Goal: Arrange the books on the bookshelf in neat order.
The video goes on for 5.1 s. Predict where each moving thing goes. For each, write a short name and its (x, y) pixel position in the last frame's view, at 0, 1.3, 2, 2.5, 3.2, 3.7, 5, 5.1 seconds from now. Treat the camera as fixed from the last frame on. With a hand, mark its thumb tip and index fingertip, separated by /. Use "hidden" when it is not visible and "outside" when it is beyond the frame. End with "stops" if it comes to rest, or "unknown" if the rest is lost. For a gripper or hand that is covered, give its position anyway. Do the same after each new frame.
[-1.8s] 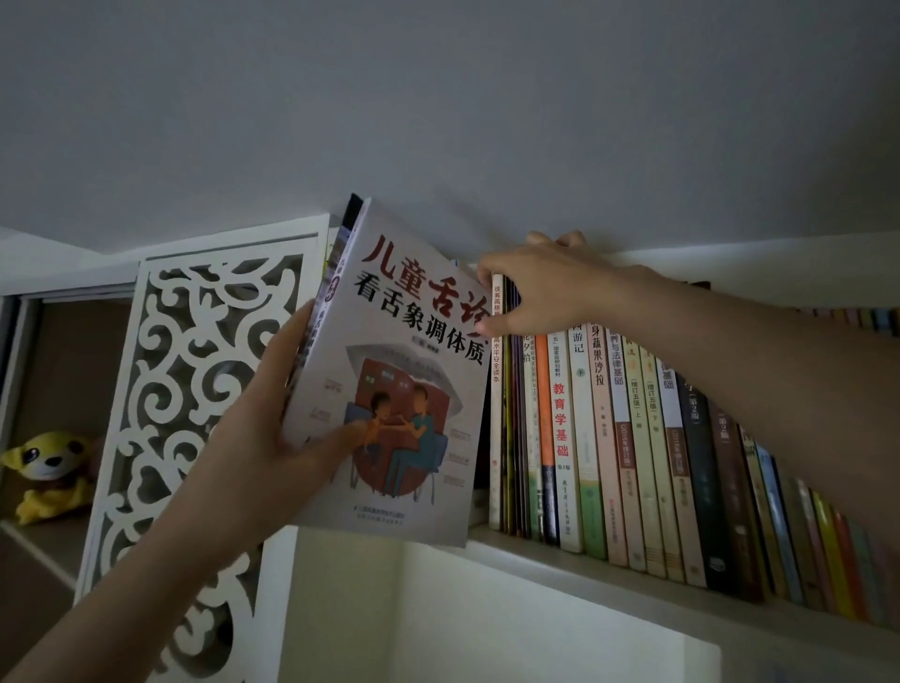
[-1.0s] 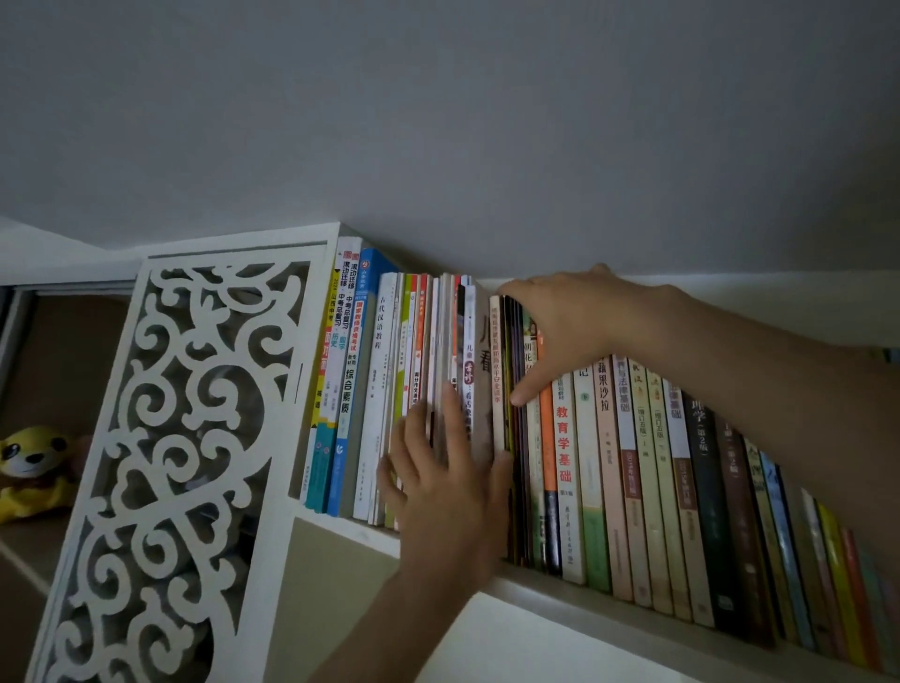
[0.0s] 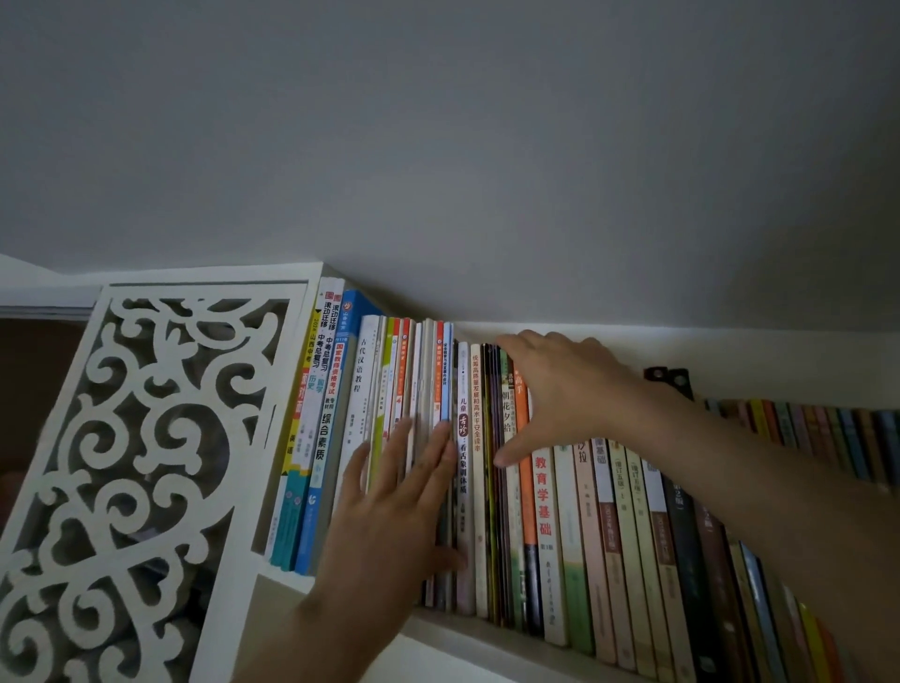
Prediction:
left hand: (478, 562)/(459, 437) (342, 543)/(343, 439) (303, 549)/(285, 446) (333, 515)/(301, 428) (353, 539)/(327, 446) (402, 552)/(343, 447) (500, 582)/(422, 449) (501, 576)/(420, 449)
right hand: (492, 467)/(490, 347) (405, 387)/(403, 338) (323, 378)/(355, 298) (390, 402)/(420, 312) (417, 462)/(425, 307) (432, 464)/(443, 313) (490, 539)/(500, 356) (488, 542)/(502, 361)

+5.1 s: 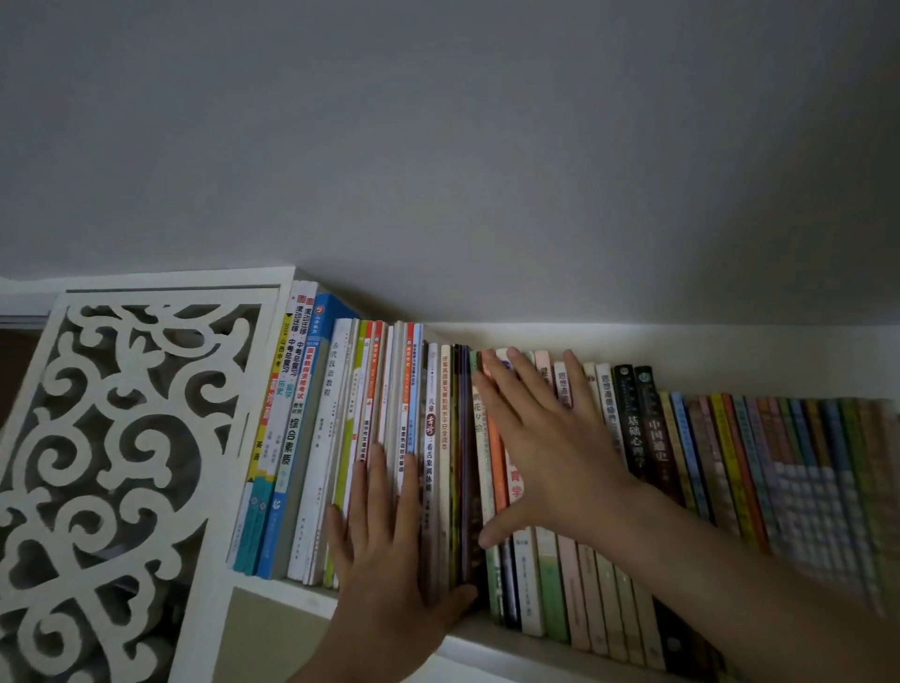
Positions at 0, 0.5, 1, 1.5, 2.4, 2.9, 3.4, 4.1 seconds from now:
stack of thin magazines: hidden hidden outside outside outside outside (884, 562) outside
left hand: (482, 574)/(399, 452) (577, 599)/(509, 461) (542, 564)/(495, 450) (635, 638)/(520, 466) (736, 645)/(724, 496) outside outside outside
right hand: (468, 541)/(478, 363) (631, 626)/(688, 450) (661, 652)/(690, 445) outside/(672, 491) (829, 635)/(844, 462) outside outside outside

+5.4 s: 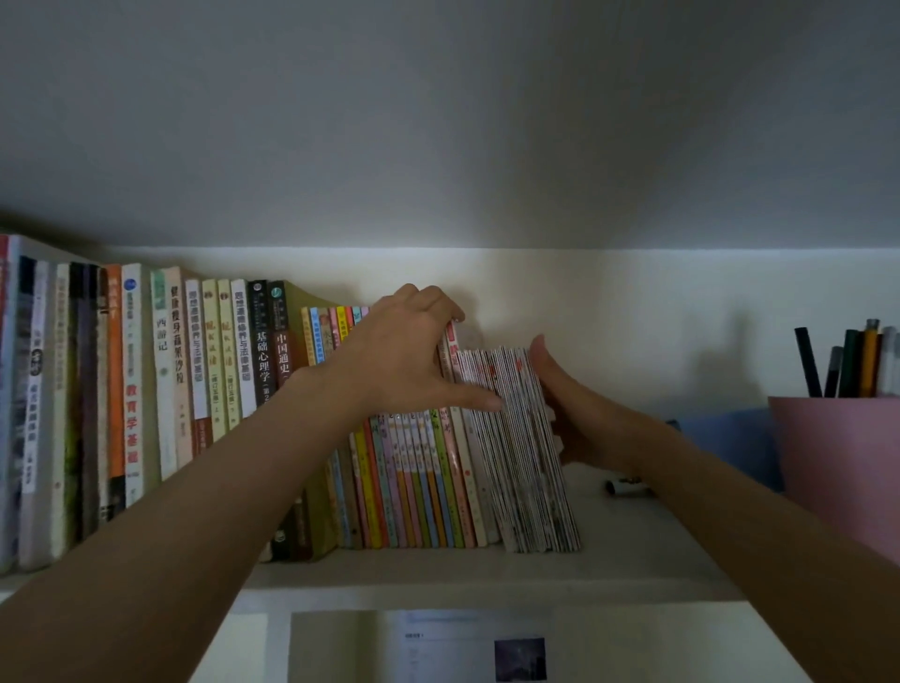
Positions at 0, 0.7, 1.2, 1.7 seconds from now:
left hand: (503, 400)/(463, 313) (355, 498)/(338, 401) (271, 519)/(259, 400) (160, 533)/(164, 406)
right hand: (533, 341)/(486, 385) (463, 471)/(509, 311) (385, 492)/(406, 357) (258, 531)/(271, 427)

